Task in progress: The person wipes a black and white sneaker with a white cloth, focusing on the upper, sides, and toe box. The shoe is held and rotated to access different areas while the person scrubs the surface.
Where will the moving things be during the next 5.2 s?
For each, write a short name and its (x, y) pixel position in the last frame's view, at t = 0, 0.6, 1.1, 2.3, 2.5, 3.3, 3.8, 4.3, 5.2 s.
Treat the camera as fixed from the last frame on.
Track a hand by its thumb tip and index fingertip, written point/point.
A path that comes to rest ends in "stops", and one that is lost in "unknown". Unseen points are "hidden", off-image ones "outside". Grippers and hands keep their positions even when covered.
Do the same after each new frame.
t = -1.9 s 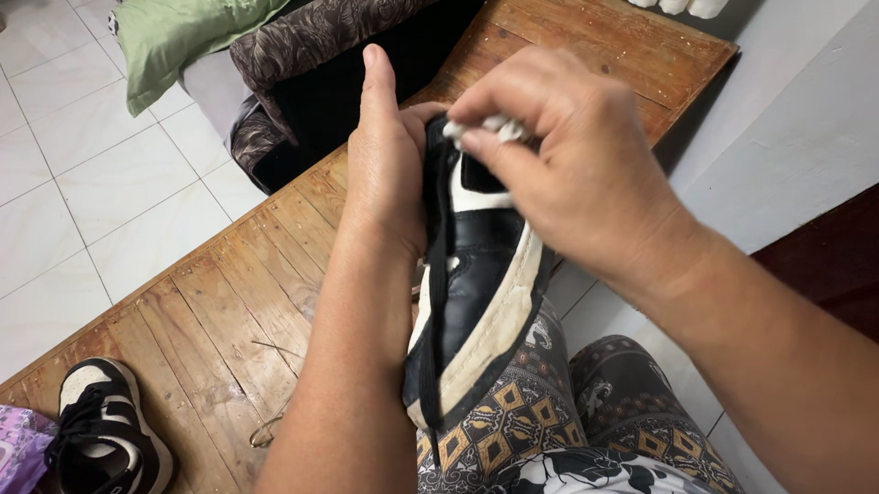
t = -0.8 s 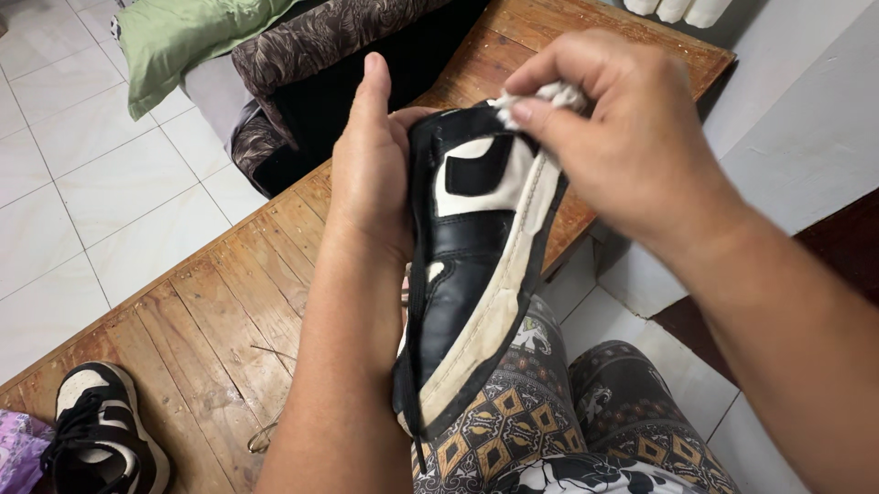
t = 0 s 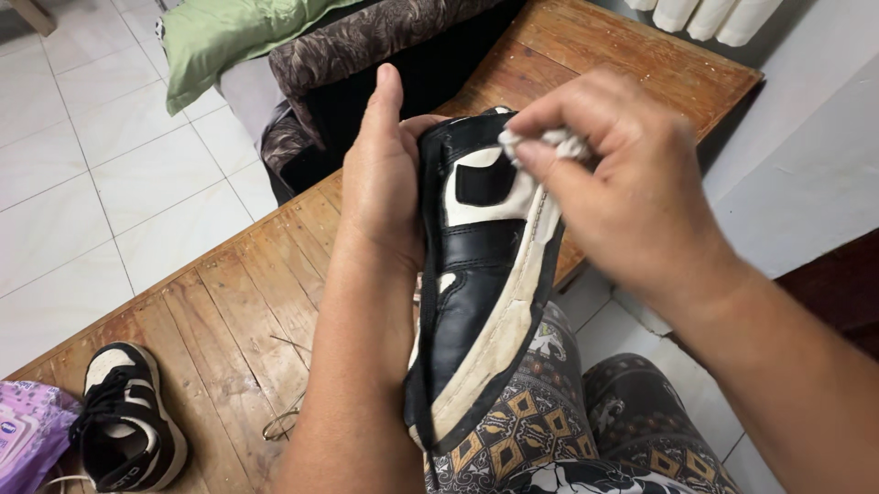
black and white sneaker: (481, 268) (460, 284) (455, 287) (454, 284) (457, 287) (466, 289) (459, 284) (443, 280) (434, 271)
crumpled white cloth: (545, 143) (511, 213) (525, 202) (499, 241) (522, 201) (510, 208) (554, 166) (552, 194) (563, 202)
left hand: (382, 68)/(466, 120) (357, 91)/(442, 141) (352, 84)/(428, 134) (352, 90)/(430, 138) (355, 89)/(432, 137) (371, 88)/(452, 137) (353, 86)/(434, 134) (334, 82)/(411, 131) (314, 76)/(404, 123)
right hand: (508, 140)/(511, 128) (490, 223)/(487, 218) (503, 202)/(500, 195) (477, 253)/(470, 243) (484, 207)/(479, 195) (487, 207)/(482, 190) (523, 174)/(517, 165) (498, 185)/(500, 175) (521, 199)/(516, 185)

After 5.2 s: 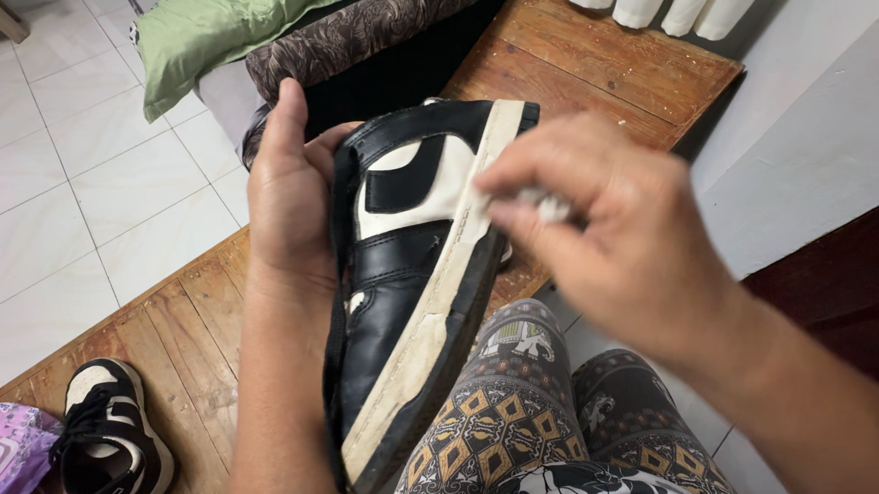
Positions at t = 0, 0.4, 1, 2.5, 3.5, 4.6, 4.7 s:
black and white sneaker: (412, 274) (422, 282) (421, 286) (470, 275) (447, 265) (433, 283) (441, 284)
crumpled white cloth: (530, 203) (534, 175) (535, 167) (472, 182) (517, 226) (547, 190) (556, 155)
left hand: (281, 80)/(377, 126) (298, 83)/(381, 132) (299, 91)/(383, 139) (382, 55)/(453, 113) (340, 61)/(421, 113) (423, 113)/(426, 126) (426, 117)/(432, 129)
right hand: (488, 202)/(482, 187) (504, 179)/(504, 177) (501, 170)/(499, 162) (442, 180)/(429, 163) (473, 233)/(457, 212) (502, 191)/(501, 189) (519, 155)/(522, 153)

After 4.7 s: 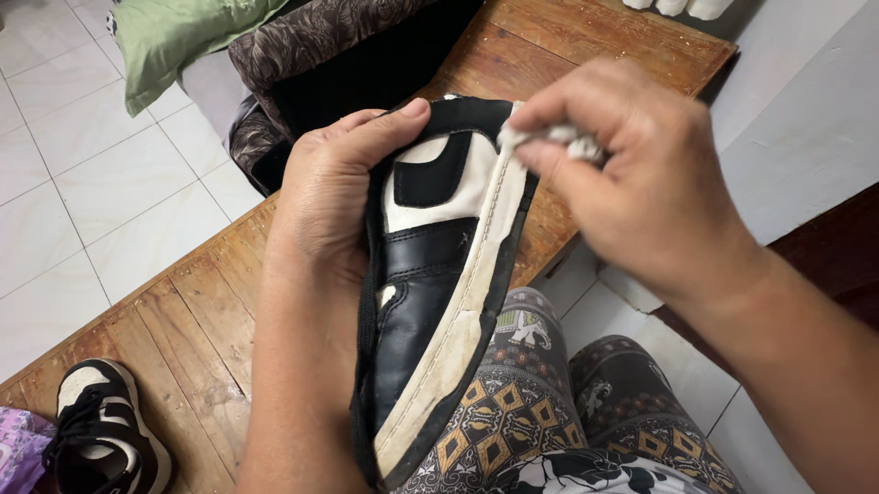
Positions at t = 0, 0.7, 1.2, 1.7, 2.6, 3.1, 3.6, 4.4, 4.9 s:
black and white sneaker: (437, 274) (439, 290) (456, 298) (467, 300) (452, 294) (442, 293) (446, 284) (448, 285) (463, 290)
crumpled white cloth: (554, 139) (557, 132) (572, 115) (552, 106) (577, 134) (560, 169) (517, 215) (503, 228) (514, 168)
left hand: (418, 102)/(425, 114) (429, 121)/(430, 126) (451, 140)/(455, 140) (467, 146)/(466, 146) (452, 136)/(453, 137) (437, 133)/(437, 132) (438, 116)/(437, 121) (432, 111)/(439, 125) (440, 108)/(451, 132)
right hand: (515, 139)/(519, 138) (530, 139)/(526, 118) (547, 123)/(544, 114) (514, 109)/(512, 102) (552, 138)/(546, 124) (534, 168)/(528, 162) (471, 198)/(465, 185) (474, 233)/(467, 209) (477, 175)/(474, 152)

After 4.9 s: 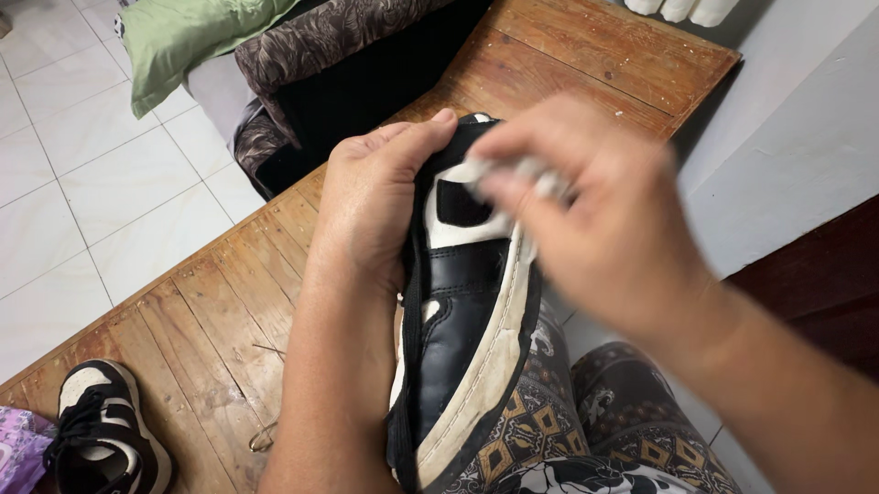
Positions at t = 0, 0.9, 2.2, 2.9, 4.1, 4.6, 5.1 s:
black and white sneaker: (467, 295) (477, 299) (434, 270) (434, 269) (433, 270) (485, 240) (463, 141)
crumpled white cloth: (519, 176) (529, 162) (550, 168) (504, 215) (469, 258) (553, 170) (597, 121)
left hand: (445, 116)/(456, 140) (433, 113)/(452, 146) (401, 102)/(412, 115) (396, 97)/(408, 113) (394, 112)/(401, 130) (422, 139)/(413, 142) (359, 117)/(386, 127)
right hand: (482, 182)/(479, 160) (499, 167)/(491, 154) (519, 195)/(516, 158) (499, 227)/(482, 213) (436, 262)/(421, 248) (520, 184)/(498, 165) (553, 114)/(553, 90)

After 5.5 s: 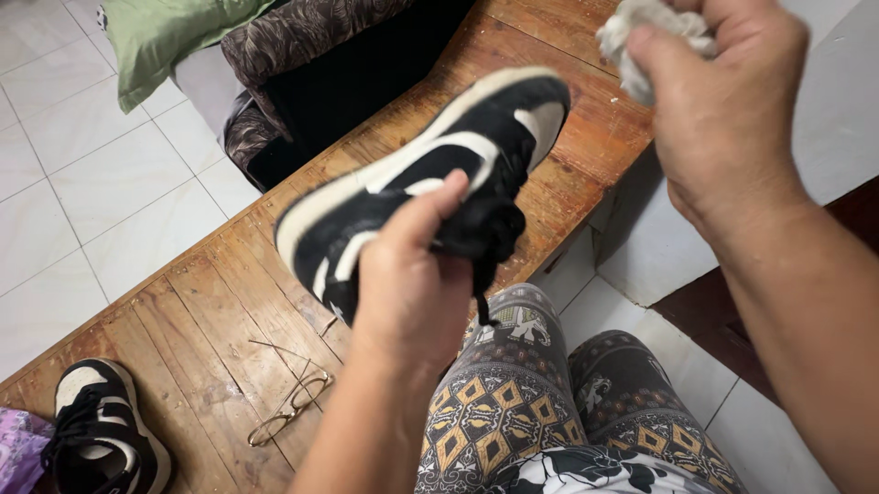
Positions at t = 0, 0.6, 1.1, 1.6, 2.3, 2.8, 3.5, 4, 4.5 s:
black and white sneaker: (426, 185) (477, 180) (470, 188) (449, 224) (452, 247) (443, 264) (452, 262) (446, 224) (452, 203)
crumpled white cloth: (648, 41) (579, 88) (539, 135) (529, 140) (568, 97) (529, 113) (547, 104) (574, 82) (543, 114)
left hand: (447, 185)/(468, 176) (440, 192)/(455, 163) (423, 187)/(458, 158) (474, 221)/(495, 166) (520, 282)/(533, 267) (539, 306)/(556, 304) (534, 295)/(553, 299) (483, 261)/(494, 220) (447, 228)/(469, 200)
right hand: (633, 32)/(628, 16) (547, 86)/(549, 65) (516, 132)/(512, 111) (508, 135)/(511, 112) (555, 96)/(561, 89) (510, 125)/(516, 120) (521, 104)/(527, 96) (560, 66)/(556, 62) (534, 129)/(528, 103)

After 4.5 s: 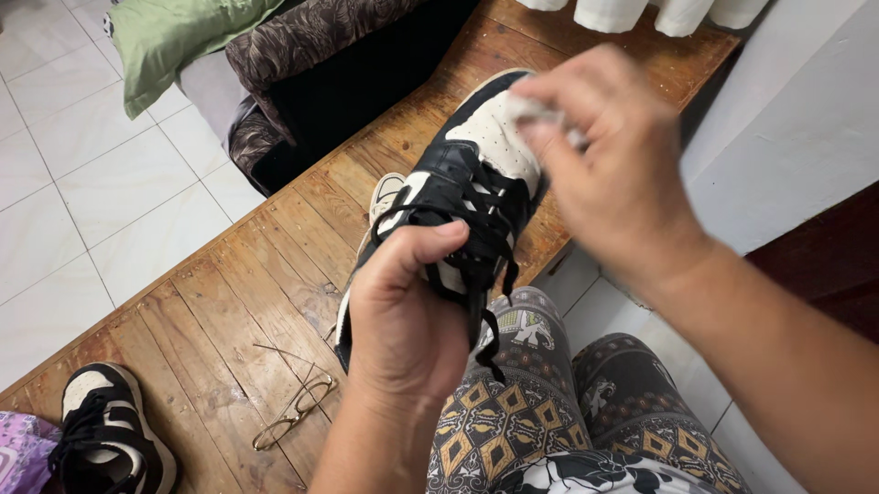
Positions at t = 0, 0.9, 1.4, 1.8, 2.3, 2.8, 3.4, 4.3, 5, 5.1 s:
black and white sneaker: (453, 206) (435, 192) (443, 207) (454, 217) (460, 228) (451, 231) (434, 226) (445, 245) (438, 246) (447, 248)
crumpled white cloth: (544, 117) (483, 159) (516, 150) (541, 105) (536, 101) (523, 134) (554, 108) (555, 105) (582, 116) (567, 117)
left hand: (448, 231)/(470, 203) (375, 197)/(416, 170) (397, 195)/(430, 175) (414, 206)/(448, 182) (435, 221)/(462, 199) (427, 224)/(454, 200) (396, 227)/(429, 209) (396, 244)/(429, 227) (385, 235)/(416, 225) (396, 247)/(431, 229)
right hand: (535, 131)/(529, 106) (488, 160)/(470, 130) (504, 123)/(487, 99) (532, 110)/(518, 89) (540, 108)/(532, 92) (525, 129)/(514, 114) (545, 103)/(530, 91) (538, 104)/(523, 93) (557, 113)/(539, 104) (549, 118)/(534, 111)

